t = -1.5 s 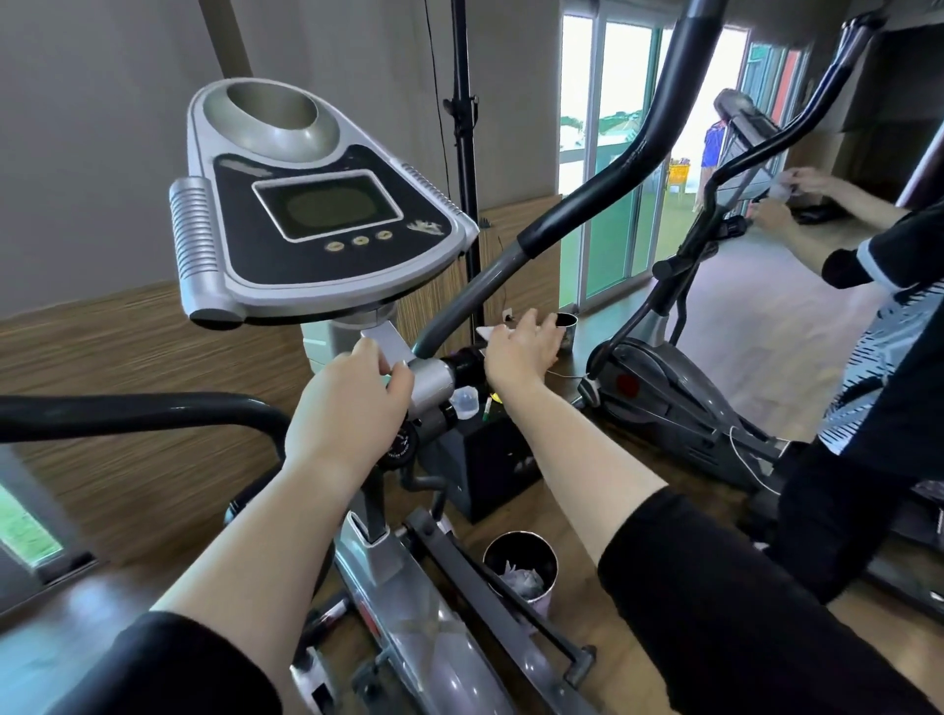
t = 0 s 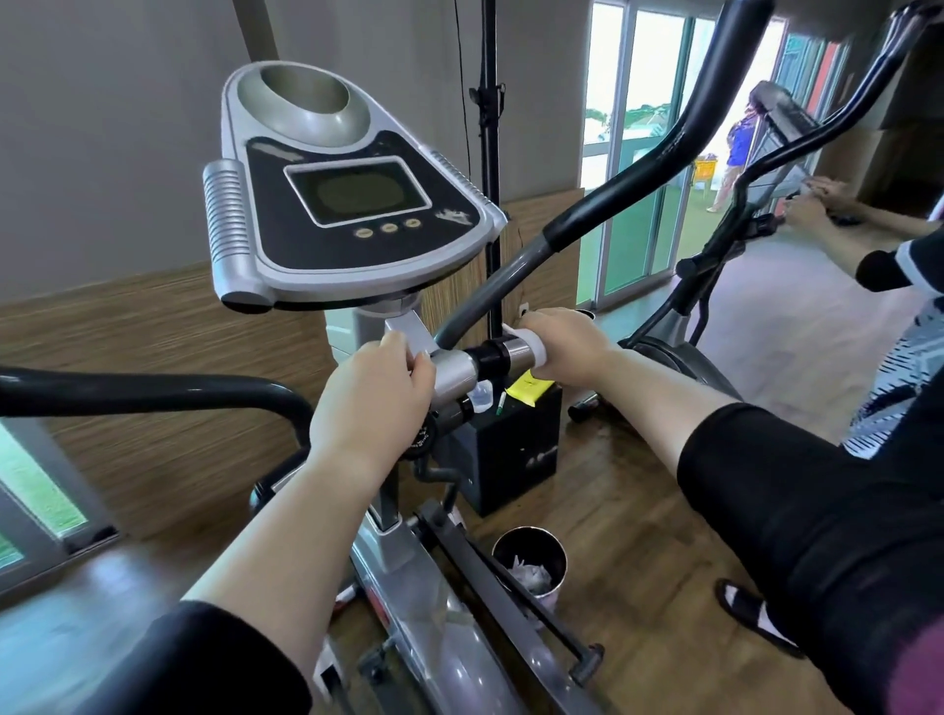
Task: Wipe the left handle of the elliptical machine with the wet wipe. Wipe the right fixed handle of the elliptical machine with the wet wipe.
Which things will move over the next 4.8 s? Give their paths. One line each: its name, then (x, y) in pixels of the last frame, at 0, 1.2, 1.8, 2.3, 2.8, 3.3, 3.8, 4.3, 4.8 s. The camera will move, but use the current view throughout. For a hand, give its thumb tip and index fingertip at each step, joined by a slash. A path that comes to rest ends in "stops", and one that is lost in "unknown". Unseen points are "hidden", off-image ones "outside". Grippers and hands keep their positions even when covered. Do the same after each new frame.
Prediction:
white wet wipe: (528, 346) (569, 379) (377, 426) outside outside outside outside (201, 540) (326, 401)
left hand: (416, 351)/(402, 372) (419, 353)/(407, 372) (264, 419)/(271, 435) outside outside outside outside (109, 560)/(105, 579) (188, 462)/(184, 422)
right hand: (536, 363)/(531, 347) (548, 398)/(574, 415) (370, 409)/(426, 423) outside outside outside outside (191, 529)/(194, 533) (323, 419)/(328, 382)

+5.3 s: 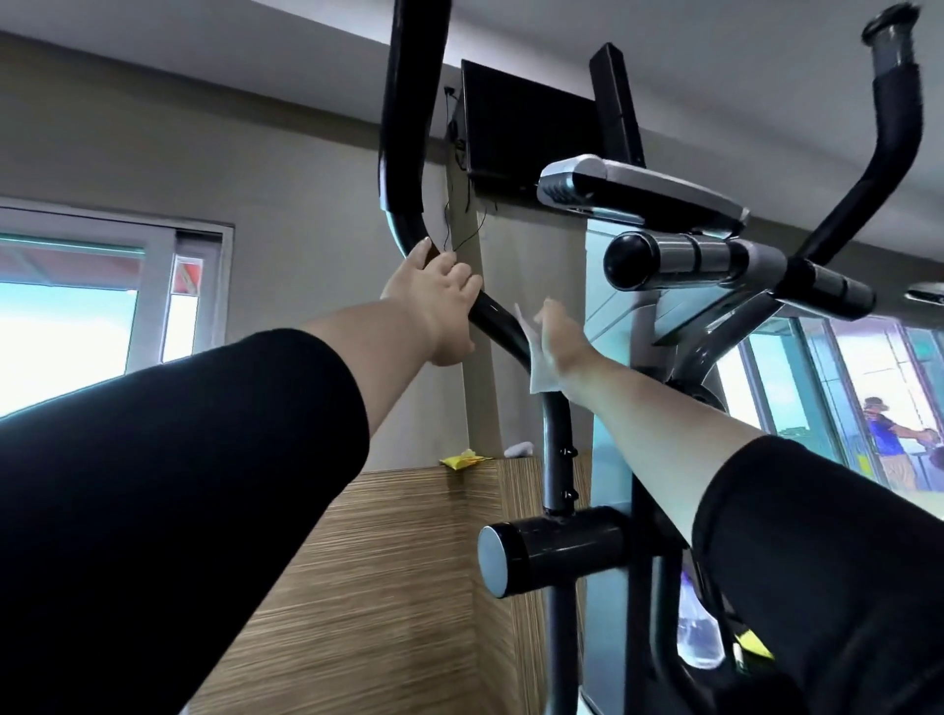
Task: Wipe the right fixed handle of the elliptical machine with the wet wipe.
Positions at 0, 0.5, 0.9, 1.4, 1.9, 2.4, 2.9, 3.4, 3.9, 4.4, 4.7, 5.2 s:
white wet wipe: (537, 358) (517, 336) (552, 379) (533, 353) (553, 421) (524, 481) (502, 528) (508, 527) (573, 547) (598, 536) (605, 496) (619, 500)
left hand: (470, 330)/(474, 267) (456, 335)/(473, 265) (454, 331)/(473, 265) (459, 334)/(476, 266) (464, 339)/(475, 265) (469, 347)/(472, 267) (488, 346)/(484, 271) (470, 529)/(472, 521) (504, 552)/(505, 505) (499, 546)/(511, 540) (500, 538)/(513, 542) (503, 550)/(513, 534)
right hand: (520, 321)/(515, 311) (504, 352)/(517, 344) (527, 385)/(552, 391) (500, 365)/(522, 357) (521, 419)/(547, 436) (542, 485)/(533, 485) (509, 505)/(519, 532) (508, 536)/(501, 507) (560, 596)/(571, 528) (552, 589)/(583, 508) (535, 522)/(565, 522) (636, 512)/(611, 486)

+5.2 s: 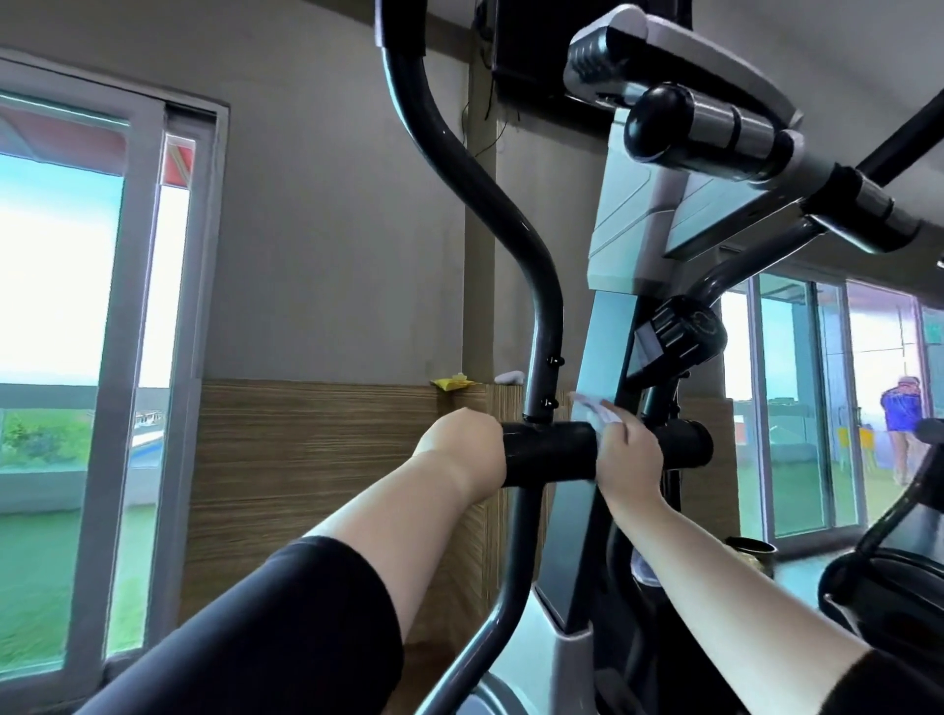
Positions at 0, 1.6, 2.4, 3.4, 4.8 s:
white wet wipe: (599, 413) (549, 385) (570, 313) (567, 313) (689, 188)
left hand: (475, 445)/(488, 434) (486, 444)/(477, 463) (482, 441)/(489, 425) (495, 434)/(493, 427) (639, 199)/(608, 103)
right hand: (614, 425)/(593, 400) (530, 414)/(545, 366) (587, 286)/(548, 303) (560, 280)/(544, 303) (759, 121)/(740, 145)

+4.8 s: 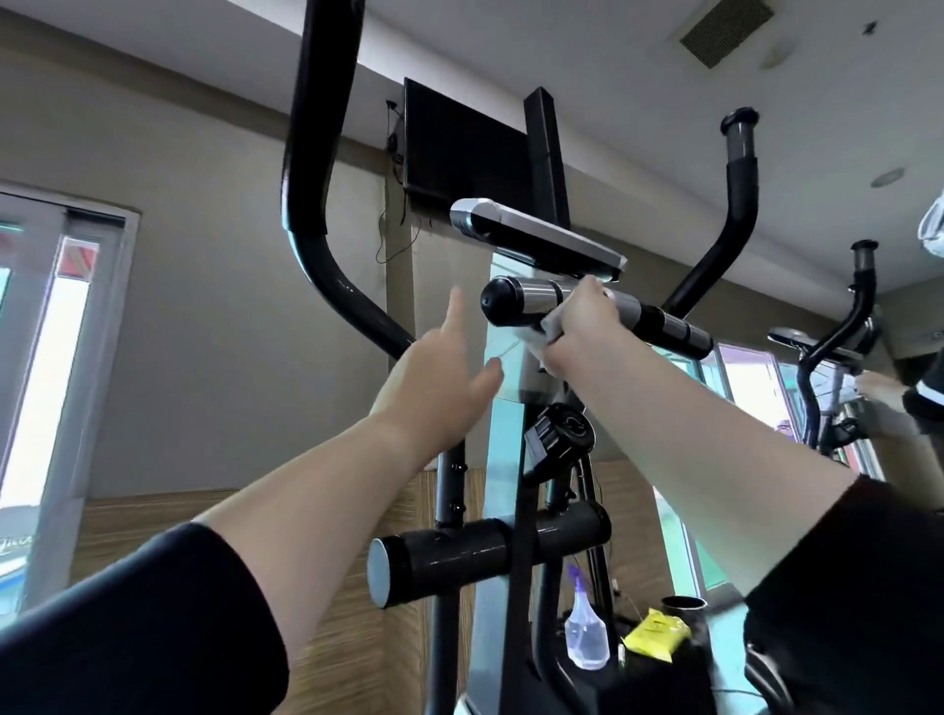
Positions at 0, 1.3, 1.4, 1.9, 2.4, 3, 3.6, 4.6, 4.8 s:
white wet wipe: (543, 330) (476, 312) (475, 313) (583, 360) (615, 349) (665, 330) (665, 325) (674, 312) (655, 314)
left hand: (496, 354)/(468, 282) (414, 254)/(443, 246) (439, 273)/(463, 265) (539, 287)/(518, 312) (595, 296)/(552, 315) (599, 342)/(547, 304) (604, 338)/(553, 303) (603, 348)/(546, 303) (589, 332)/(557, 280)
right hand: (583, 284)/(571, 303) (509, 276)/(501, 292) (523, 273)/(515, 281) (640, 315)/(602, 343) (678, 306)/(663, 329) (676, 309)/(682, 324) (673, 310)/(680, 322) (674, 306)/(680, 275) (656, 296)/(654, 281)

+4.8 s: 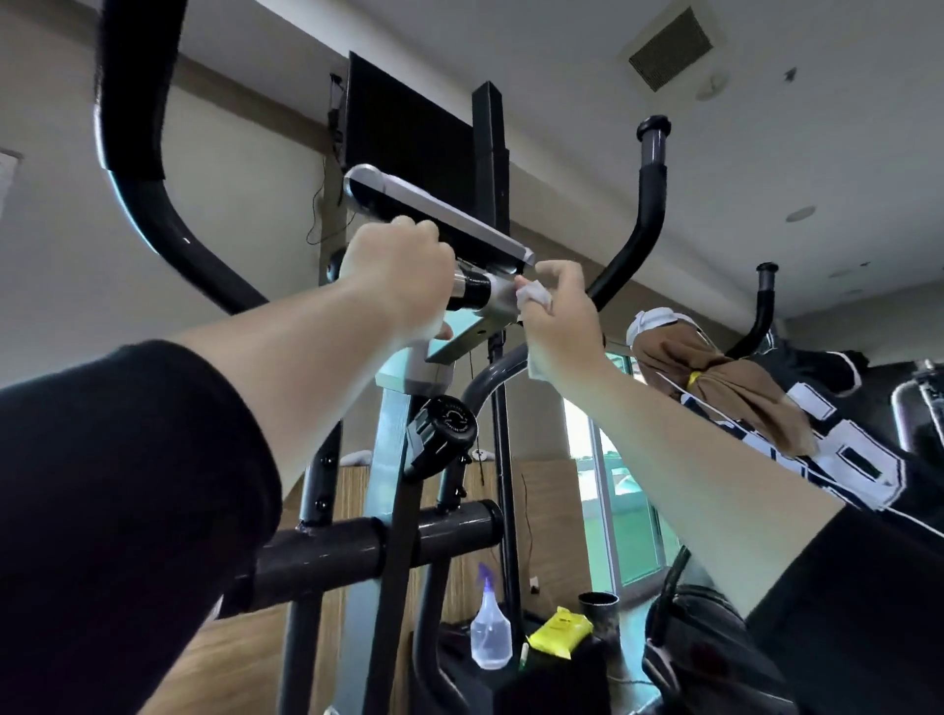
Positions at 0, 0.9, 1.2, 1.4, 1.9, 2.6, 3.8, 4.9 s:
white wet wipe: (533, 302) (190, 423) (98, 504) (130, 523) (446, 469) (426, 403) (434, 427) (297, 498)
left hand: (460, 317)/(429, 257) (86, 368)/(116, 352) outside/(26, 458) (33, 517)/(66, 494) (308, 510)/(317, 499) (353, 532)/(344, 459) (331, 556)/(324, 484) (193, 564)/(197, 519)
right hand: (533, 283)/(533, 267) (177, 414)/(198, 429) (80, 493)/(109, 497) (106, 518)/(138, 515) (458, 469)/(457, 470) (400, 403)/(430, 391) (422, 470)/(440, 405) (323, 521)/(304, 481)

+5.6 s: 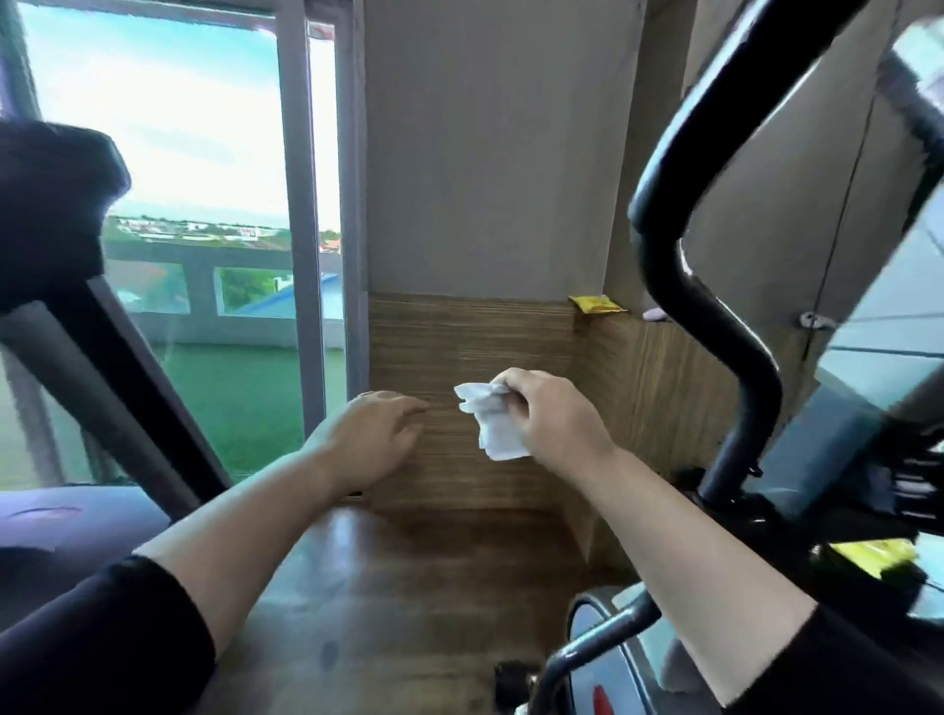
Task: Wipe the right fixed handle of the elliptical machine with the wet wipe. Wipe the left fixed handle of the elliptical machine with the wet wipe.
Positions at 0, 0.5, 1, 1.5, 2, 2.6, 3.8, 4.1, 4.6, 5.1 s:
white wet wipe: (494, 419) (488, 436) (670, 539) outside hidden hidden hidden hidden hidden hidden
left hand: (416, 421)/(428, 398) (424, 399)/(417, 355) (656, 543)/(615, 523) outside unknown
right hand: (508, 397)/(490, 396) (504, 396)/(479, 410) (697, 492)/(649, 497) unknown

